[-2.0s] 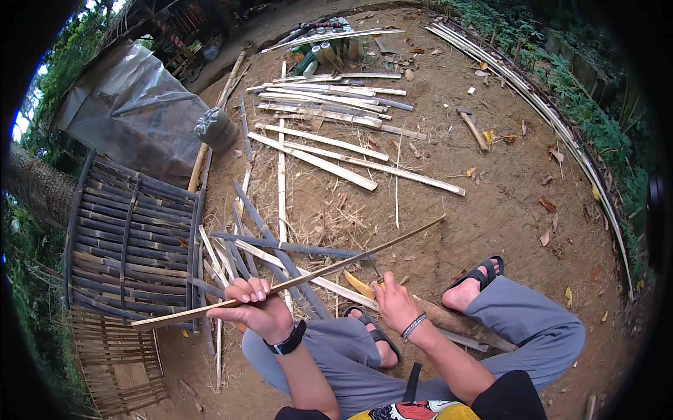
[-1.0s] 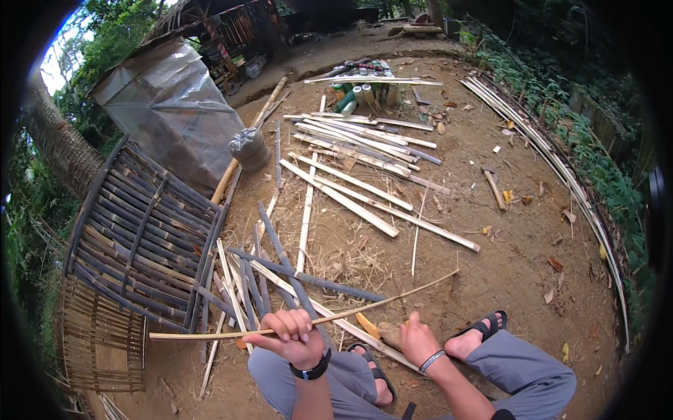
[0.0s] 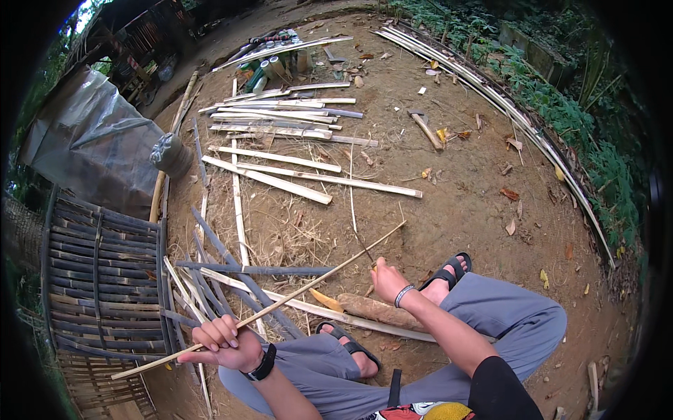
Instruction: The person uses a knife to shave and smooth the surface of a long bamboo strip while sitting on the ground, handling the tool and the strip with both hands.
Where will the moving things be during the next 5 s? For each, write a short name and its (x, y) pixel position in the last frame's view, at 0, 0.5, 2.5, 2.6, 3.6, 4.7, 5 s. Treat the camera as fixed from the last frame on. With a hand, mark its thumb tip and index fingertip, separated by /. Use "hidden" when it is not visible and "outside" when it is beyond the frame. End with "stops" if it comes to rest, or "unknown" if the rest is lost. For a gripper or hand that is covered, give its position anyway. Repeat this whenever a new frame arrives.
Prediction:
yellow-handled knife: (371, 260) (422, 244) (449, 186) (443, 200) (406, 199) (212, 263) (255, 178)
long pale bamboo strip: (279, 303) (292, 298) (222, 307) stops
wide pale bamboo strip: (332, 178) (332, 178) (332, 178) (332, 178) (319, 176) (217, 287) (167, 349)
left hand: (181, 357)/(216, 345) (186, 357)/(222, 345) (279, 357)/(282, 347) (276, 358)/(279, 348) (270, 372)/(273, 366) (184, 315)/(173, 306) unknown
right hand: (381, 268)/(390, 264) (411, 262)/(418, 259) (447, 215)/(456, 209) (443, 212)/(450, 204) (418, 209)/(416, 196) (206, 297)/(228, 291) (237, 208)/(251, 212)

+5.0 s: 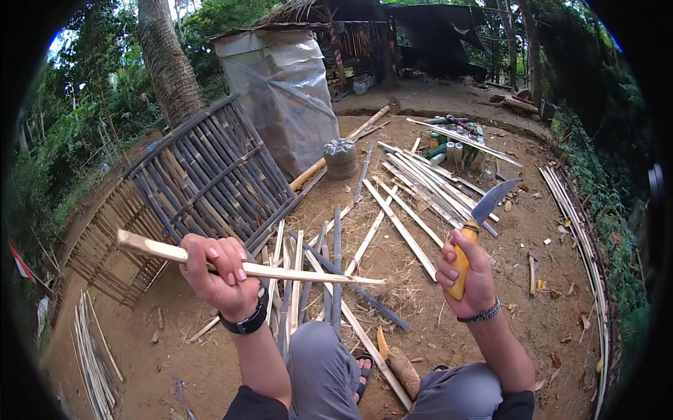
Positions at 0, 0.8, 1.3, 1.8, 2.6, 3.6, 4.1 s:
yellow-handled knife: (472, 226) (541, 246) (484, 328) (442, 327) (424, 336) (422, 330) (433, 326)
wide pale bamboo strip: (263, 271) (356, 304) (363, 315) (353, 325) stops
left hand: (192, 246)/(213, 262) (275, 287)/(296, 306) (277, 270)/(295, 291) (262, 269)/(287, 289) (257, 264)/(277, 282) (278, 279)/(297, 294) (282, 289)/(305, 295)
right hand: (459, 231)/(456, 238) (540, 253)/(525, 259) (482, 334)/(482, 337) (436, 335)/(443, 335) (428, 339)/(434, 342) (427, 336)/(434, 337) (429, 336)/(438, 337)

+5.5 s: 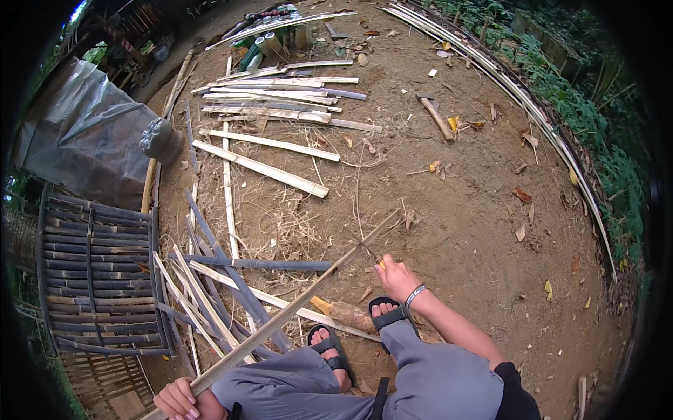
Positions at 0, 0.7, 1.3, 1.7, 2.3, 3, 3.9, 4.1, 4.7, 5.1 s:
yellow-handled knife: (376, 258) (407, 242) (386, 246) (407, 226) (410, 226) (406, 230) (385, 240) (367, 260) (386, 245) (394, 238)
wide pale bamboo strip: (294, 308) (317, 293) (310, 289) (310, 285) (310, 286) (309, 288) (299, 290) (291, 292) (300, 290) (300, 290)
left hand: outside outside outside/(177, 416) outside/(174, 413) outside/(174, 412) outside/(171, 412) (138, 414)/(165, 396) (136, 408)/(158, 387) (137, 411)/(158, 391) (136, 407)/(162, 393)
right hand: (374, 271)/(384, 269) (397, 248)/(407, 249) (385, 250)/(395, 248) (398, 238)/(406, 237) (405, 234)/(413, 233) (405, 234)/(412, 234) (385, 246)/(393, 246) (367, 269)/(377, 267) (379, 254)/(388, 254) (388, 246)/(396, 248)

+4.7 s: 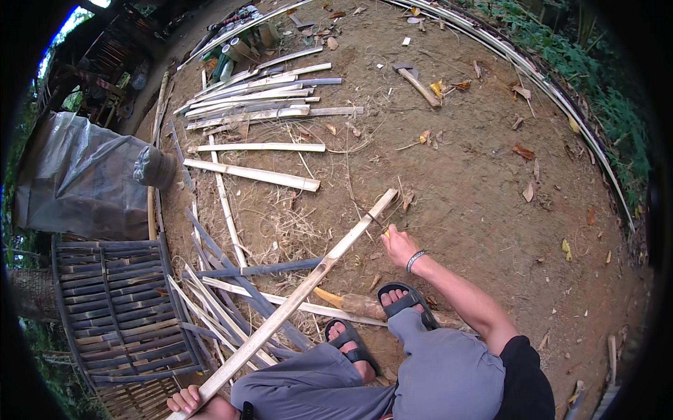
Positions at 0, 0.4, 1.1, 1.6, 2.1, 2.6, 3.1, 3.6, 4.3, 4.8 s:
yellow-handled knife: (385, 230) (392, 221) (401, 217) (408, 210) (364, 261) (349, 290) (364, 284) (422, 216) (212, 292) (237, 283)
wide pale bamboo strip: (300, 294) (300, 293) (301, 291) (307, 288) (282, 314) (278, 321) (259, 342) (176, 412) (168, 400) (211, 376)
left hand: outside/(180, 411) outside/(185, 412) (165, 417)/(186, 412) outside/(190, 410) outside/(184, 415) outside/(189, 410) outside/(191, 410) outside outside/(159, 397) outside/(193, 397)
right hand: (378, 241)/(388, 239) (387, 231)/(397, 231) (401, 223)/(409, 221) (405, 216)/(413, 216) (366, 267)/(375, 262) (357, 293)/(366, 286) (362, 285)/(369, 276) (417, 232)/(420, 233) (235, 341)/(242, 306) (226, 301)/(251, 291)

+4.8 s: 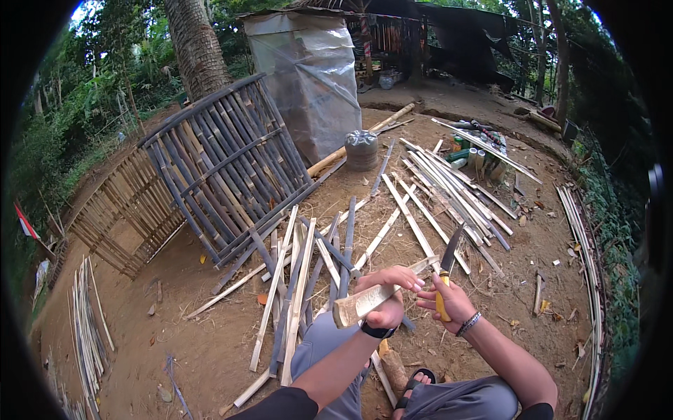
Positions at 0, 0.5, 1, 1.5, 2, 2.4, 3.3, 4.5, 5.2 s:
yellow-handled knife: (444, 275) (441, 264) (449, 269) (395, 289) (473, 311) (482, 358) (448, 346) (466, 336) (448, 336)
wide pale bamboo strip: (387, 289) (422, 310) (427, 286) (370, 223) (367, 272) (379, 283) (443, 314) (436, 313) (430, 314)
left hand: (361, 323)/(406, 284) (422, 384)/(442, 336) (387, 216)/(387, 219) (324, 167)/(356, 175) (343, 237)/(351, 253) (336, 243)/(347, 246) (366, 273)/(377, 304) (355, 262)/(362, 295) (346, 256)/(359, 290)
right hand: (435, 274)/(432, 285) (421, 278)/(429, 278) (425, 300)/(437, 282) (404, 304)/(409, 288) (461, 318)/(473, 315) (470, 359)/(473, 364) (448, 353)/(454, 353) (464, 346)/(466, 346) (446, 351)/(452, 345)

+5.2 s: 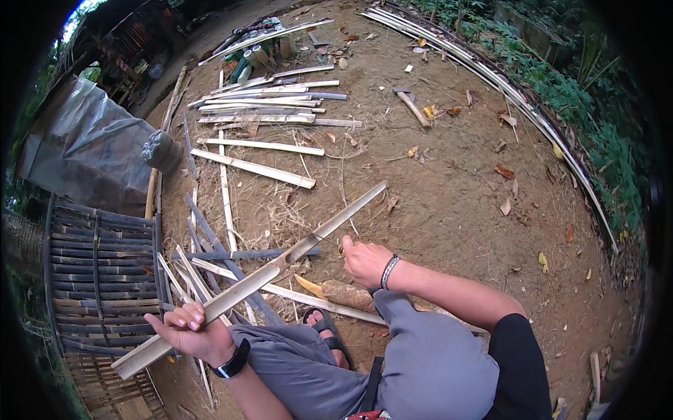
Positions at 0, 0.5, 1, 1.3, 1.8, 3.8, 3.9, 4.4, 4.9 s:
yellow-handled knife: (340, 246) (346, 246) (358, 226) (340, 244) (380, 208) (341, 255) (343, 253) (344, 253) (334, 269)
wide pale bamboo strip: (276, 268) (297, 252) (300, 249) (299, 251) (303, 249) (298, 255) (297, 256) (293, 259) (287, 267)
right hand: (353, 260)/(354, 249) (364, 254)/(359, 241) (369, 241)/(368, 229) (359, 249)/(358, 239) (386, 218)/(387, 214) (344, 266)/(349, 257) (349, 262)/(354, 253) (345, 266)/(351, 256) (339, 277)/(343, 265)

